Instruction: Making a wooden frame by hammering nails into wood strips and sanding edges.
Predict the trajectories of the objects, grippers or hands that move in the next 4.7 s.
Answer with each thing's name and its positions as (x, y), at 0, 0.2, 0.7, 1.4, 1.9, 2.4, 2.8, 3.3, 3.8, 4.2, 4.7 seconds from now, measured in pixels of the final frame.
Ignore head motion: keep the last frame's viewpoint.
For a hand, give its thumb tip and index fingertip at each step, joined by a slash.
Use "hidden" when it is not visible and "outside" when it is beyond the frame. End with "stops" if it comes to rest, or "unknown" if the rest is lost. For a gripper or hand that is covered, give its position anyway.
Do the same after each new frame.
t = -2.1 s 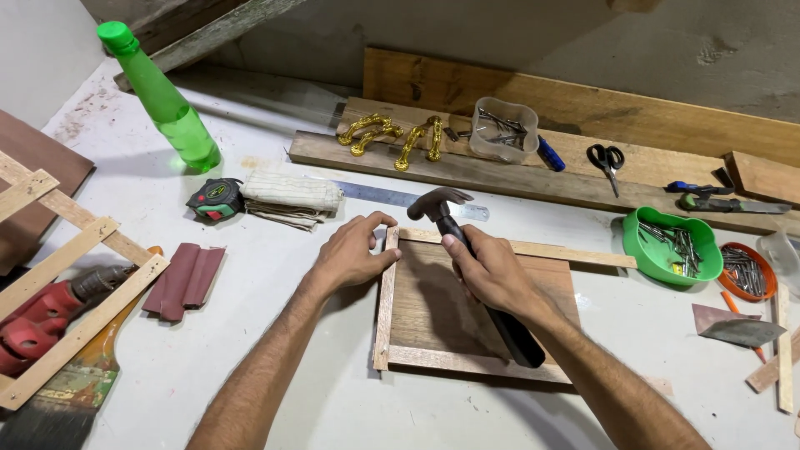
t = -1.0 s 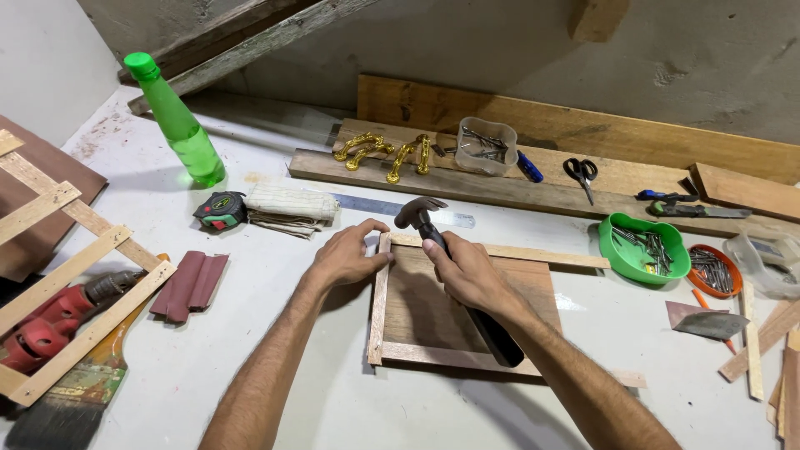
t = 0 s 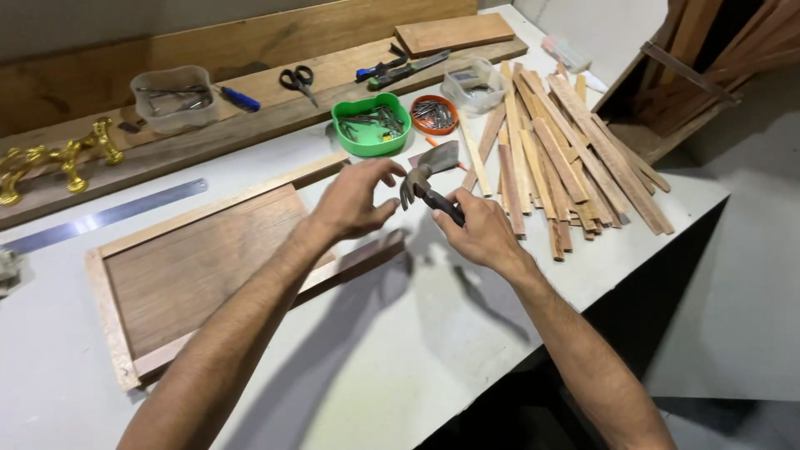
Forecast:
claw hammer with black handle: (452, 212) (482, 228) (475, 245) stops
grey-backed sandpaper piece: (435, 159) (435, 159) (434, 158) (375, 139) (158, 232) (144, 290) (166, 289) (159, 287) (123, 306) (135, 325) (143, 309)
left hand: (396, 203)/(401, 174) (432, 213)/(437, 201) (419, 162)/(406, 153) (352, 131)/(332, 133) (117, 244)/(116, 246) (97, 303)/(104, 299) (119, 303)/(127, 298) (112, 300)/(113, 288) (78, 313)/(80, 310) (105, 352)/(111, 337) (111, 352)/(118, 311)
right hand: (437, 215)/(448, 211) (468, 226)/(478, 226) (464, 160)/(475, 150) (403, 132)/(405, 128) (248, 209)/(262, 192) (299, 246)/(319, 223) (317, 247)/(335, 225) (339, 289)/(307, 258) (225, 299)/(203, 252) (161, 330)/(140, 320) (170, 311)/(126, 303)

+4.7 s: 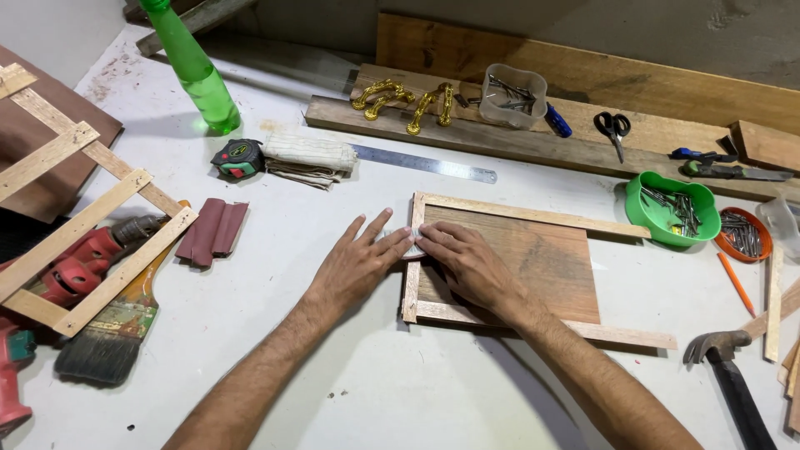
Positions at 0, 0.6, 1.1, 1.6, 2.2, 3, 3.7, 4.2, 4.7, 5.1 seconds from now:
grey-backed sandpaper piece: (414, 245) (417, 266) (419, 229) (415, 272) (419, 213) (416, 248) (420, 246) (362, 221) (267, 236) (272, 238)
left hand: (386, 264)/(410, 239) (371, 287)/(411, 256) (374, 252)/(414, 221) (383, 291)/(404, 267) (383, 232)/(412, 209) (374, 267)/(407, 242) (390, 260)/(412, 240) (333, 216)/(335, 210) (245, 238)/(240, 239) (281, 208)/(271, 193)
right hand: (439, 263)/(420, 238) (436, 288)/(422, 258) (451, 246)/(424, 222) (434, 293)/(419, 267) (448, 237)/(423, 209) (438, 275)/(426, 245) (446, 268)/(428, 243) (391, 210)/(391, 213) (292, 219)/(295, 211) (350, 196)/(350, 180)

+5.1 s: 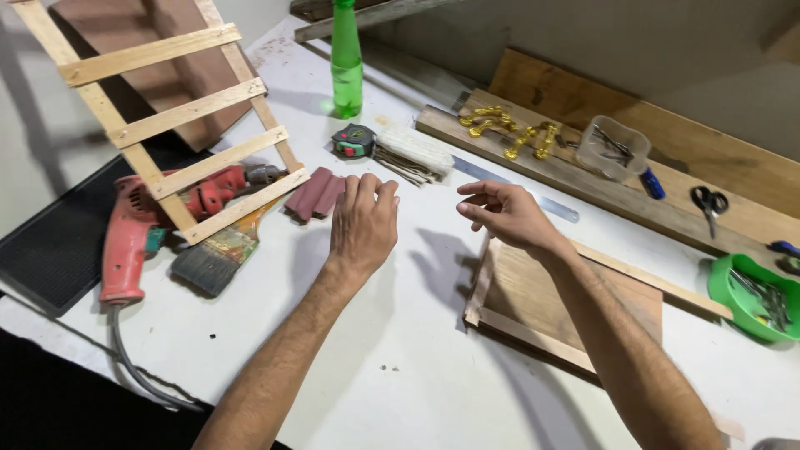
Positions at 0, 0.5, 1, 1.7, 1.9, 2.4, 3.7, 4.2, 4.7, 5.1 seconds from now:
left hand: (397, 202)/(393, 187) (517, 225)/(515, 216) (699, 315)/(695, 298) outside outside outside outside outside outside outside
right hand: (459, 209)/(458, 195) (637, 286)/(628, 268) (792, 388)/(785, 358) outside outside outside outside outside outside outside

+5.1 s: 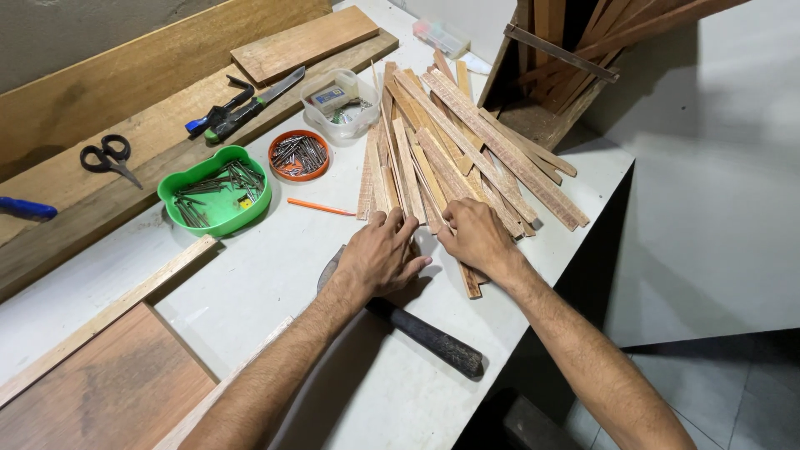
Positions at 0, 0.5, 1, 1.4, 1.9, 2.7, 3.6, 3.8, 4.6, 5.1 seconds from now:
light tan wood strip: (435, 190) (433, 178) (221, 203) outside outside outside outside outside outside outside
left hand: (429, 260)/(408, 220) (411, 244)/(389, 210) (277, 241)/(268, 215) (57, 349)/(68, 327) outside outside outside outside outside outside
right hand: (445, 229)/(452, 217) (457, 219)/(457, 223) (324, 277)/(337, 279) (131, 410)/(150, 398) outside outside outside outside outside outside

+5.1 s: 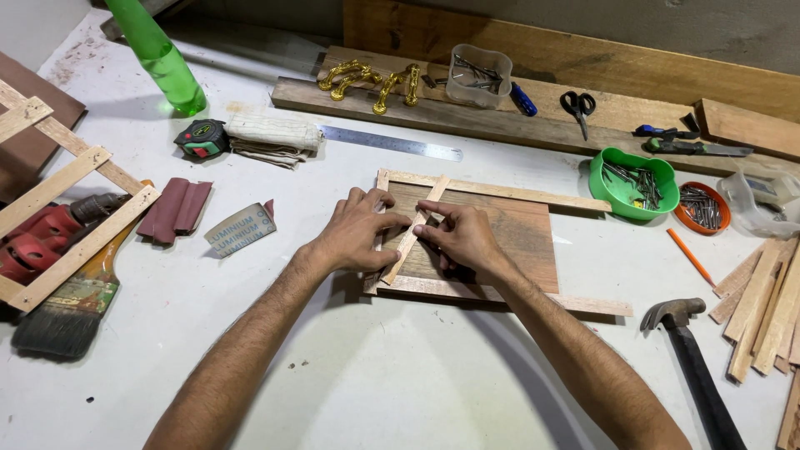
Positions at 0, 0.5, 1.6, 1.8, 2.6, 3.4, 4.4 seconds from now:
light tan wood strip: (415, 230) (411, 230) (413, 234) (414, 234) (413, 235) (397, 236) (397, 236)
left hand: (393, 257)/(406, 223) (387, 259)/(403, 217) (388, 263)/(408, 223) (387, 263)/(406, 222) (388, 258)/(406, 217) (621, 261)/(630, 241) (779, 371)/outside
right hand: (418, 232)/(421, 205) (416, 232)/(414, 206) (417, 237)/(418, 213) (416, 236)/(417, 213) (423, 233)/(423, 204) (670, 288)/(682, 262) (795, 361)/outside

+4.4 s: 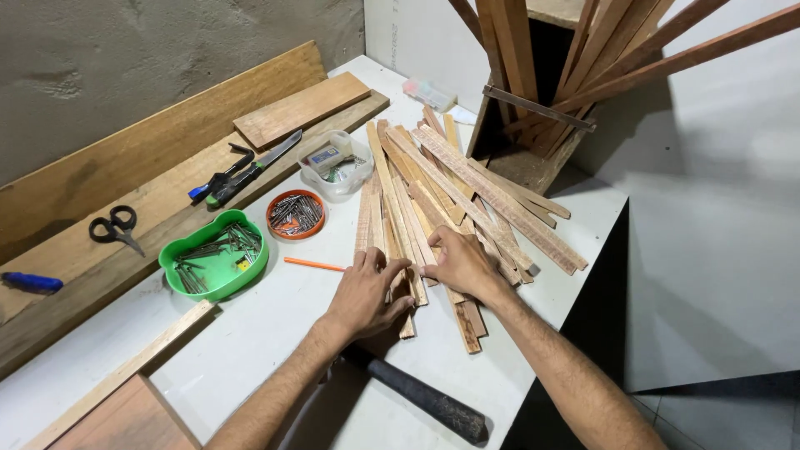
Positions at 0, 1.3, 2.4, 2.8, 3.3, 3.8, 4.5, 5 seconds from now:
left hand: (411, 303)/(407, 265) (135, 440)/(93, 394) outside outside outside outside outside outside
right hand: (424, 273)/(434, 245) (194, 386)/(215, 353) outside outside outside/(7, 362) (27, 406)/(31, 385) outside outside/(35, 443)

